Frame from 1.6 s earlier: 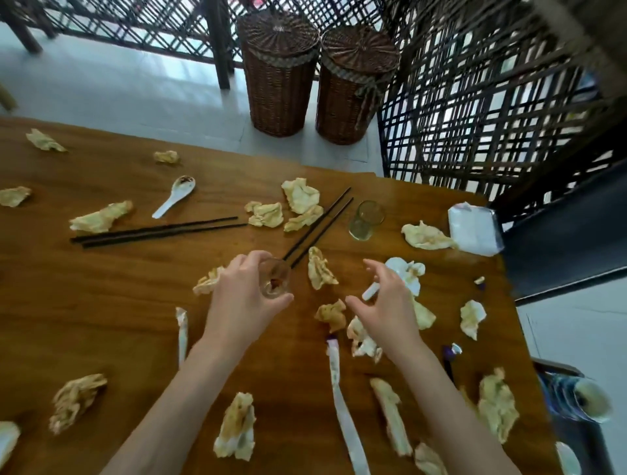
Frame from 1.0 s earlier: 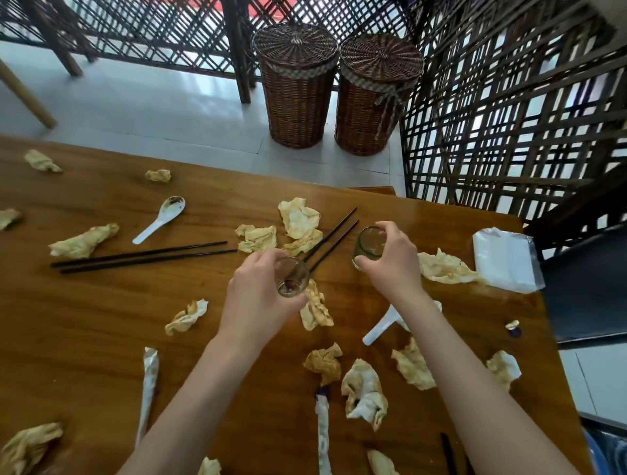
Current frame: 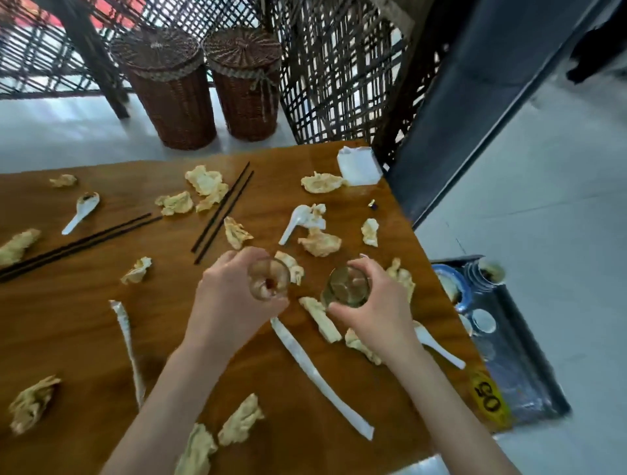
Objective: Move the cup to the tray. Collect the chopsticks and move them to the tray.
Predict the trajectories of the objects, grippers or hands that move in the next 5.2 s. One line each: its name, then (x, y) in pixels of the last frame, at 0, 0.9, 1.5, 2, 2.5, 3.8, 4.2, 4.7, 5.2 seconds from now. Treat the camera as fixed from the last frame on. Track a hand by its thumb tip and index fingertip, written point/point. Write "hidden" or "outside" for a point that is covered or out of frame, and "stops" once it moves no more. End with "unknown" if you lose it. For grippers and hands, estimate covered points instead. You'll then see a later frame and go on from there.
clear glass cup: (268, 278) (570, 370) (547, 399) (484, 391) (476, 384) hidden hidden hidden hidden
green-tinted glass cup: (347, 287) (606, 377) (569, 390) (503, 389) (492, 380) hidden hidden (525, 397) (525, 397)
left hand: (293, 298)/(273, 251) (590, 390)/(571, 349) (559, 417)/(546, 379) (494, 402)/(482, 377) (486, 396)/(474, 375) (612, 451)/(579, 407) outside/(489, 450) outside/(343, 424) (351, 385)/(331, 345)
right hand: (319, 304)/(342, 260) (582, 392)/(586, 354) (553, 405)/(556, 375) (494, 398)/(498, 374) (485, 389)/(489, 368) (612, 437)/(594, 380) (552, 459)/(538, 394) (449, 434)/(446, 373) (423, 356)/(420, 315)

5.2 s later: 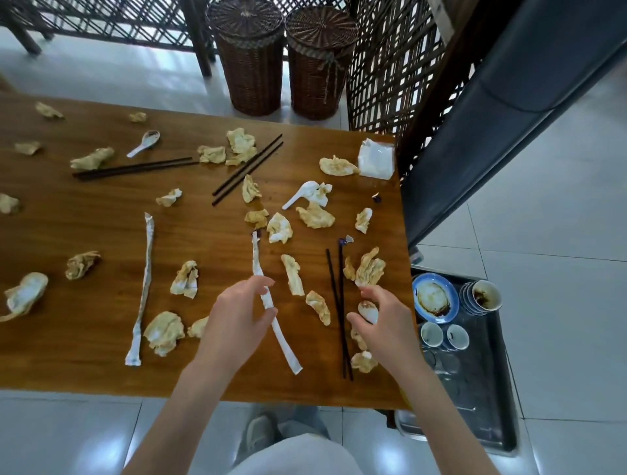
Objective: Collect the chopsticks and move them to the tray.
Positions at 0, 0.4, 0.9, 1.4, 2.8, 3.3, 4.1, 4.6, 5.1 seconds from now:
pair of black chopsticks: hidden hidden outside outside outside outside outside (17, 199) (130, 204)
left hand: (278, 307)/(273, 276) (277, 271)/(271, 245) (158, 257)/(157, 232) outside outside outside outside (28, 185)/(21, 182) (124, 183)/(128, 175)
right hand: (346, 311)/(357, 282) (329, 272)/(336, 245) (219, 261)/(229, 232) (72, 263)/(90, 234) outside outside outside (9, 223)/(1, 217) (115, 219)/(112, 211)

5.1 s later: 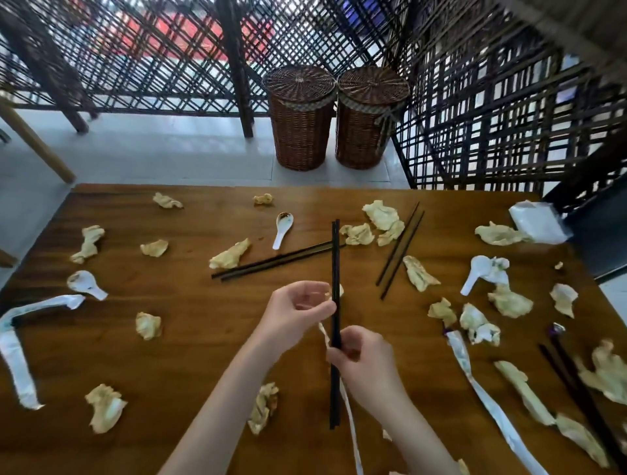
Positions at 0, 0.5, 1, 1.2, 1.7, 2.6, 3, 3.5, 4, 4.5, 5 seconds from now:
pair of black chopsticks: (335, 323) (354, 291) (352, 283) (351, 283) (387, 279) (527, 316) (547, 328) (544, 336) (541, 334) (542, 331) (543, 323)
pair of black chopsticks: (278, 261) (276, 260) (280, 266) (280, 267) (352, 270) (459, 304) (466, 309) (465, 305) (465, 307) (461, 314) (445, 318)
left hand: (337, 300)/(331, 285) (275, 263)/(269, 253) (277, 263)/(277, 257) (279, 263)/(278, 258) (359, 276)/(352, 268) (478, 312)/(464, 306) (488, 317)/(467, 307) (487, 315)/(466, 305) (485, 317)/(466, 307) (480, 322)/(459, 308) (458, 322)/(450, 311)
right hand: (322, 346)/(322, 338) (342, 321)/(345, 316) (341, 315)/(345, 312) (342, 313)/(344, 307) (370, 308)/(378, 296) (469, 334)/(471, 332) (481, 344)/(482, 341) (480, 351)/(480, 347) (475, 349)/(479, 347) (479, 347)/(482, 347) (481, 341)/(479, 337)

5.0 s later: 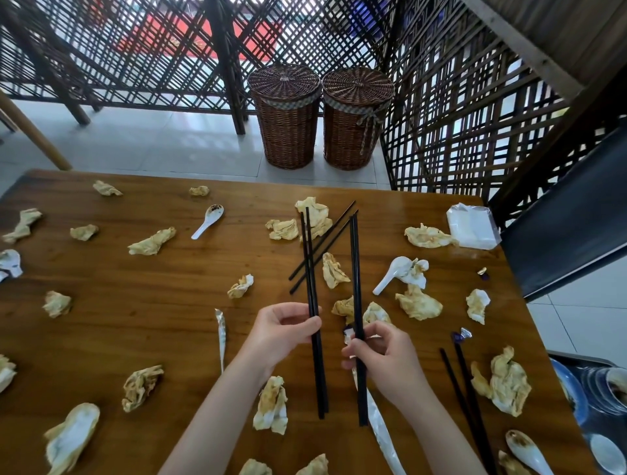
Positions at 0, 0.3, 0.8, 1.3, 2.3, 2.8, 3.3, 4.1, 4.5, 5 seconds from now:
pair of black chopsticks: (359, 319) (360, 321) (350, 318) (350, 322) (347, 327) (379, 317) (390, 314) (401, 301) (400, 291) (399, 290)
pair of black chopsticks: (315, 313) (310, 312) (324, 317) (321, 311) (339, 328) (368, 321) (379, 318) (392, 303) (391, 293) (390, 293)
pair of black chopsticks: (322, 248) (322, 248) (322, 248) (322, 248) (322, 248) (325, 243) (318, 249) (313, 270) stops
left hand: (322, 318)/(319, 306) (323, 317)/(317, 308) (337, 323)/(332, 317) (313, 282)/(317, 287) (326, 290)/(322, 290) (304, 275)/(296, 264) (302, 266)/(295, 264) (336, 235)/(322, 238) (338, 245)/(326, 235) (328, 241)/(327, 235)
right hand: (347, 339)/(348, 334) (354, 330)/(350, 327) (348, 329)/(343, 329) (349, 332)/(342, 336) (346, 338)/(338, 337) (374, 337)/(367, 333) (385, 333)/(378, 331) (399, 322)/(391, 319) (398, 312)/(390, 309) (394, 310)/(388, 306)

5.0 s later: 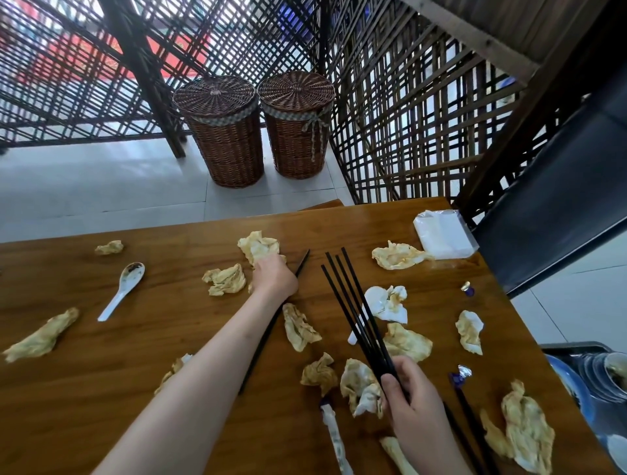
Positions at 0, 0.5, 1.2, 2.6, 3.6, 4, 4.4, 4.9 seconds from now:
pair of black chopsticks: (379, 346) (383, 348) (377, 347) (419, 402) outside outside outside outside
pair of black chopsticks: (368, 351) (372, 352) (365, 352) (402, 407) outside outside outside outside
pair of black chopsticks: (275, 319) (271, 319) (272, 314) (371, 380) outside outside outside outside
left hand: (285, 282)/(281, 277) (280, 278)/(277, 270) (292, 275)/(281, 266) (353, 317)/(333, 313) (470, 428)/(455, 411) outside/(507, 448) (618, 466)/(590, 438) (476, 458)/(466, 471)
right hand: (378, 373)/(370, 372) (381, 369)/(372, 370) (372, 370)/(366, 366) (414, 428)/(396, 437) outside outside outside outside

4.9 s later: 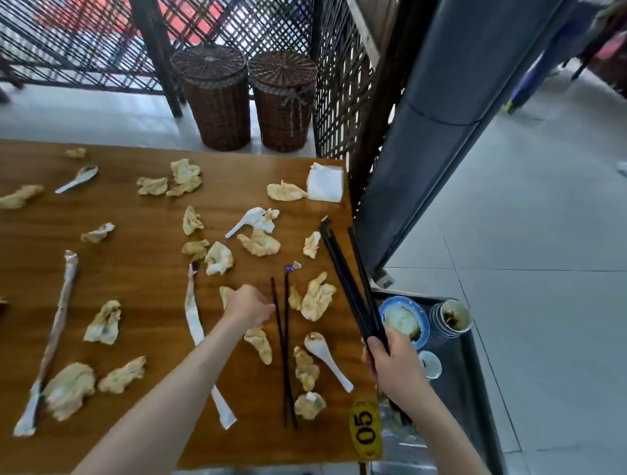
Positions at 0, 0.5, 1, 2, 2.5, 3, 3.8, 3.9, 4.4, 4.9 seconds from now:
pair of black chopsticks: (373, 322) (369, 318) (367, 314) (363, 312) (360, 313) (356, 321) (349, 298) (349, 296) (350, 287) (348, 287)
pair of black chopsticks: (367, 324) (362, 319) (361, 316) (357, 313) (353, 314) (349, 321) (343, 298) (343, 296) (344, 287) (341, 288)
pair of black chopsticks: (362, 315) (357, 314) (356, 311) (352, 307) (349, 309) (344, 315) (340, 291) (340, 288) (340, 281) (338, 282)
pair of black chopsticks: (285, 351) (285, 351) (285, 351) (288, 352) (287, 352) (284, 351) (255, 268) (252, 262) (250, 254) (247, 260)
left hand: (274, 303)/(267, 310) (297, 297)/(273, 297) (295, 307)/(272, 296) (280, 298)/(300, 295) (287, 299)/(295, 303) (285, 302)/(292, 304) (224, 265)/(229, 262) (223, 270)/(227, 264) (235, 284)/(233, 275) (233, 287)/(228, 284)
right hand: (369, 333)/(363, 347) (364, 327)/(360, 340) (362, 325)/(357, 336) (357, 321)/(350, 331) (354, 322)/(346, 332) (348, 331)/(341, 339) (344, 306)/(335, 315) (344, 304)/(335, 313) (343, 293)/(334, 298) (341, 294)/(332, 298)

